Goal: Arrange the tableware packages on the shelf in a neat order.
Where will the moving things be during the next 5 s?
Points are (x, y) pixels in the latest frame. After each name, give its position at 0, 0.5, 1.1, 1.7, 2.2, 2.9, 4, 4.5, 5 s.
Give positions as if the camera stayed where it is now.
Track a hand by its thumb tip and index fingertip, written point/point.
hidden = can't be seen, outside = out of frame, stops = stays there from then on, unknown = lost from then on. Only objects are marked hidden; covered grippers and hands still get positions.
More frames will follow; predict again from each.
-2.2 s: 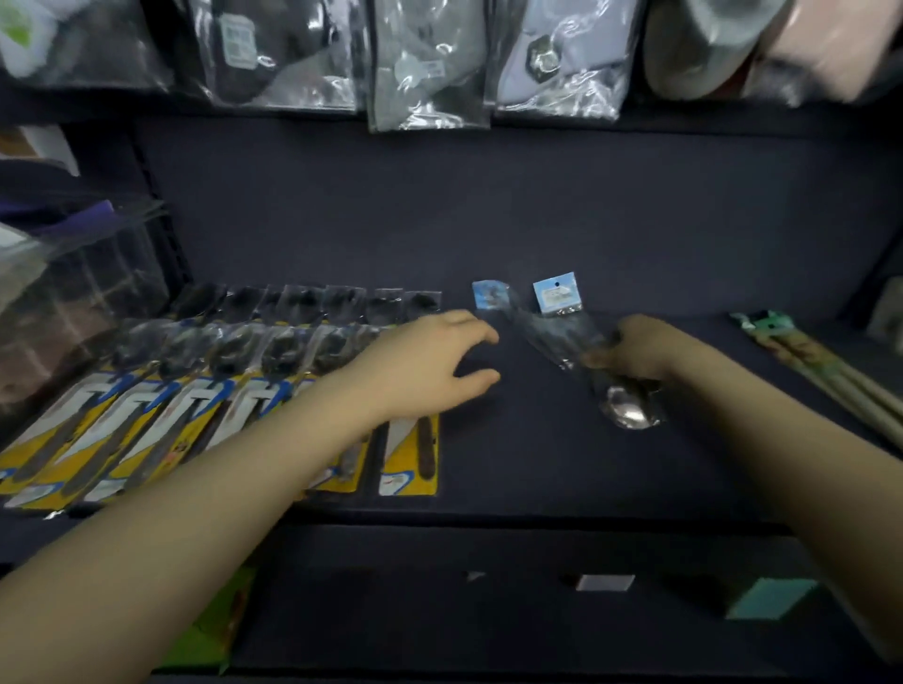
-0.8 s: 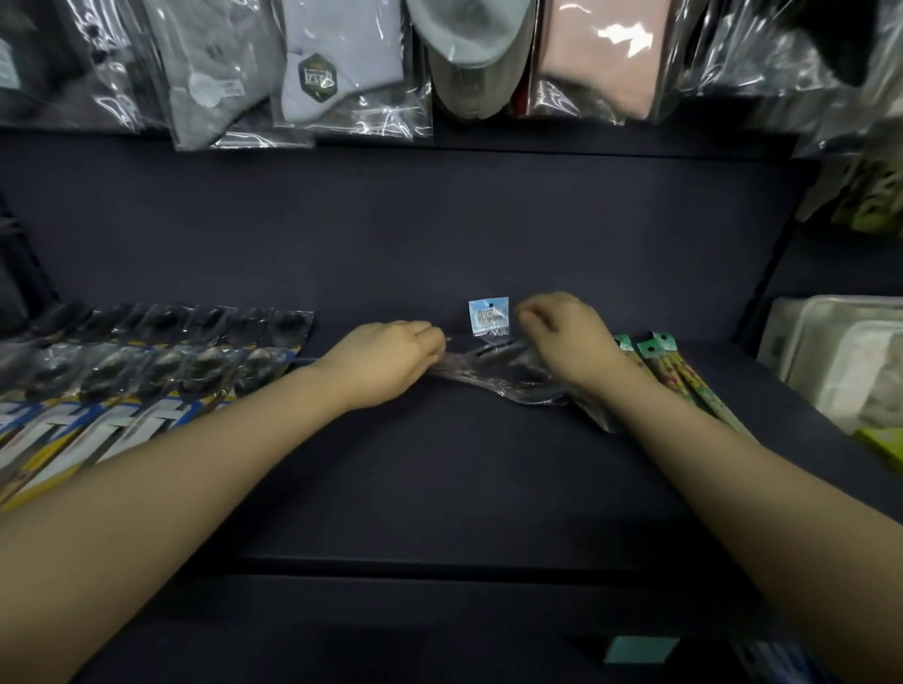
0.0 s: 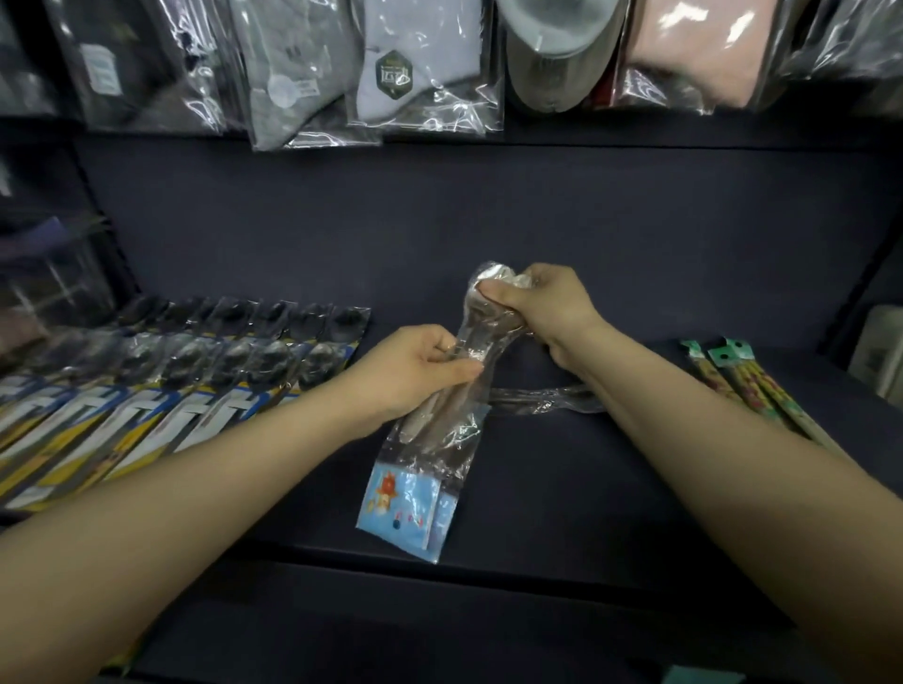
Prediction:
metal spoon in clear bag with blue tag: (437, 409) (388, 380) (385, 388) (386, 387) (382, 383) (385, 346) stops
metal spoon in clear bag with blue tag: (451, 416) (422, 386) (424, 386) (398, 384) (391, 384) (389, 423) stops
metal spoon in clear bag with blue tag: (599, 370) (599, 370) (599, 370) (599, 370) (599, 370) (582, 335) (337, 503) (339, 455) (329, 438)
left hand: (480, 363)/(470, 370) (391, 351)/(401, 355) (360, 399)/(397, 358) (386, 401)/(409, 350) (384, 402)/(397, 340) (538, 332)/(551, 304) (335, 483)/(347, 416) (309, 482)/(326, 449) (296, 429)/(337, 392)
right hand: (477, 282)/(509, 291) (471, 318)/(472, 308) (458, 325)/(460, 326) (395, 402)/(413, 347) (391, 399)/(404, 342) (616, 340)/(595, 329) (372, 374)/(367, 378) (391, 359)/(382, 362) (300, 458)/(307, 397)

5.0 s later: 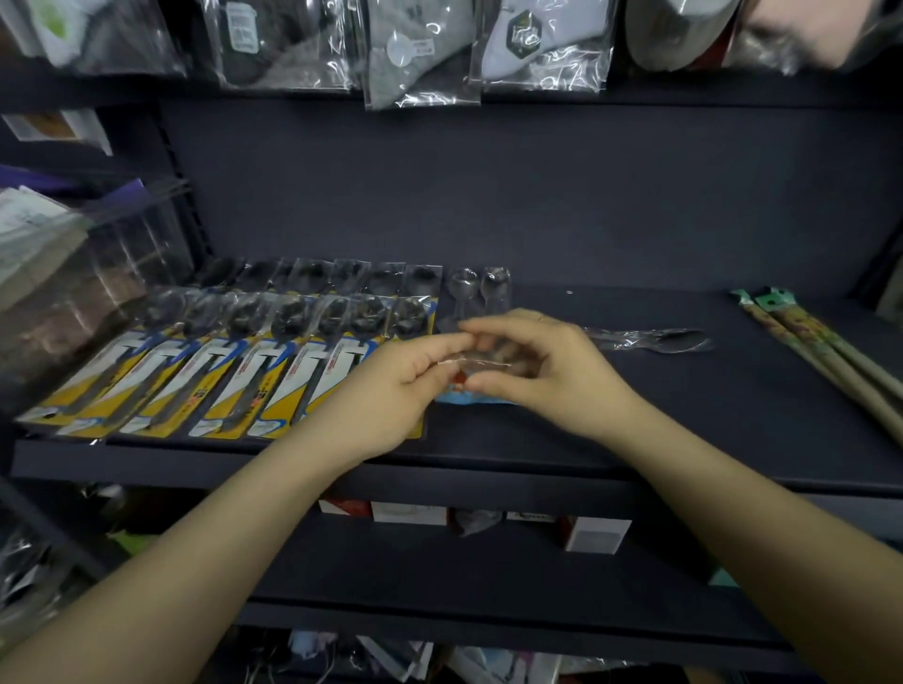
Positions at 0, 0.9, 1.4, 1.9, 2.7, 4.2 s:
metal spoon in clear bag with blue tag: (477, 367) (468, 383) (472, 388) (475, 400) (475, 400) (466, 379)
metal spoon in clear bag with blue tag: (628, 340) (628, 340) (596, 340) (665, 313) (650, 316) (522, 382)
left hand: (457, 357)/(484, 327) (460, 402)/(470, 387) (519, 375)/(505, 322) (628, 319)/(617, 333) (615, 320)/(633, 332) (473, 441)/(482, 412)
right hand: (461, 382)/(454, 332) (507, 377)/(499, 379) (615, 341)/(604, 339) (647, 295)/(606, 303) (588, 303)/(577, 323) (504, 349)/(534, 347)

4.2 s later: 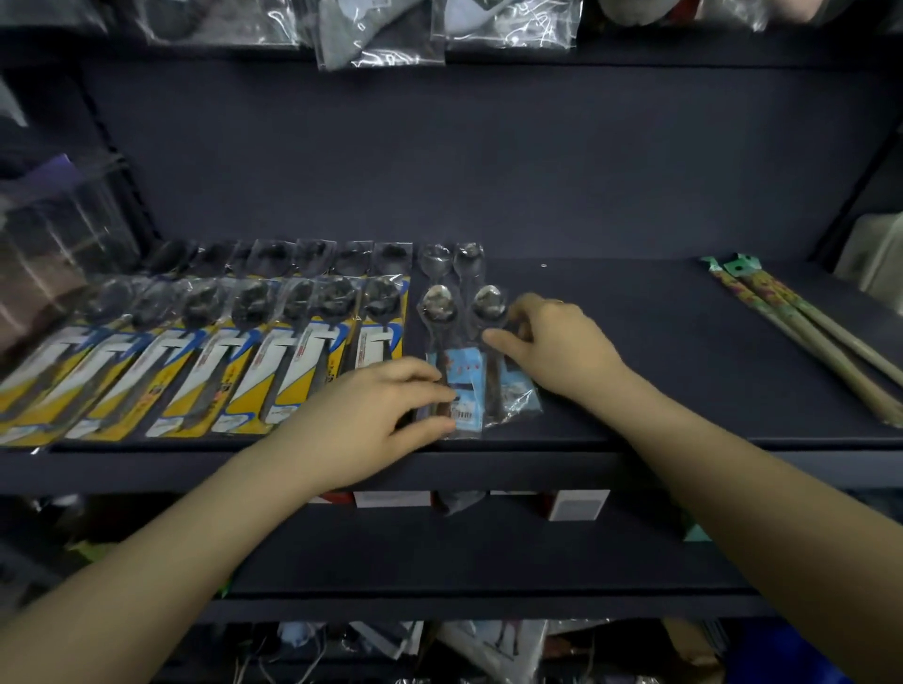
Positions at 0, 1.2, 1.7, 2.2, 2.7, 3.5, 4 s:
metal spoon in clear bag with blue tag: (444, 360) (427, 351) stops
metal spoon in clear bag with blue tag: (501, 360) (472, 350) stops
chopstick pack with green tag: (790, 331) (790, 331) (790, 331) (815, 342) (799, 349) (826, 341) (828, 338)
chopstick pack with green tag: (807, 333) (807, 333) (823, 334) (870, 327) (814, 346) (844, 339) (848, 336)
chopstick pack with green tag: (830, 324) (830, 324) (841, 312) (885, 328) (868, 340) stops
left hand: (455, 423)/(463, 393) (613, 379)/(606, 355) (781, 341)/(764, 316) (855, 359)/(800, 327) (819, 367)/(794, 316) (841, 354)/(808, 312) (774, 295)/(772, 274)
right hand: (481, 326)/(511, 323) (763, 347)/(759, 335) (805, 351)/(819, 350) (854, 318)/(851, 296) (843, 323)/(825, 328) (847, 329)/(828, 333) (818, 361)/(790, 308)

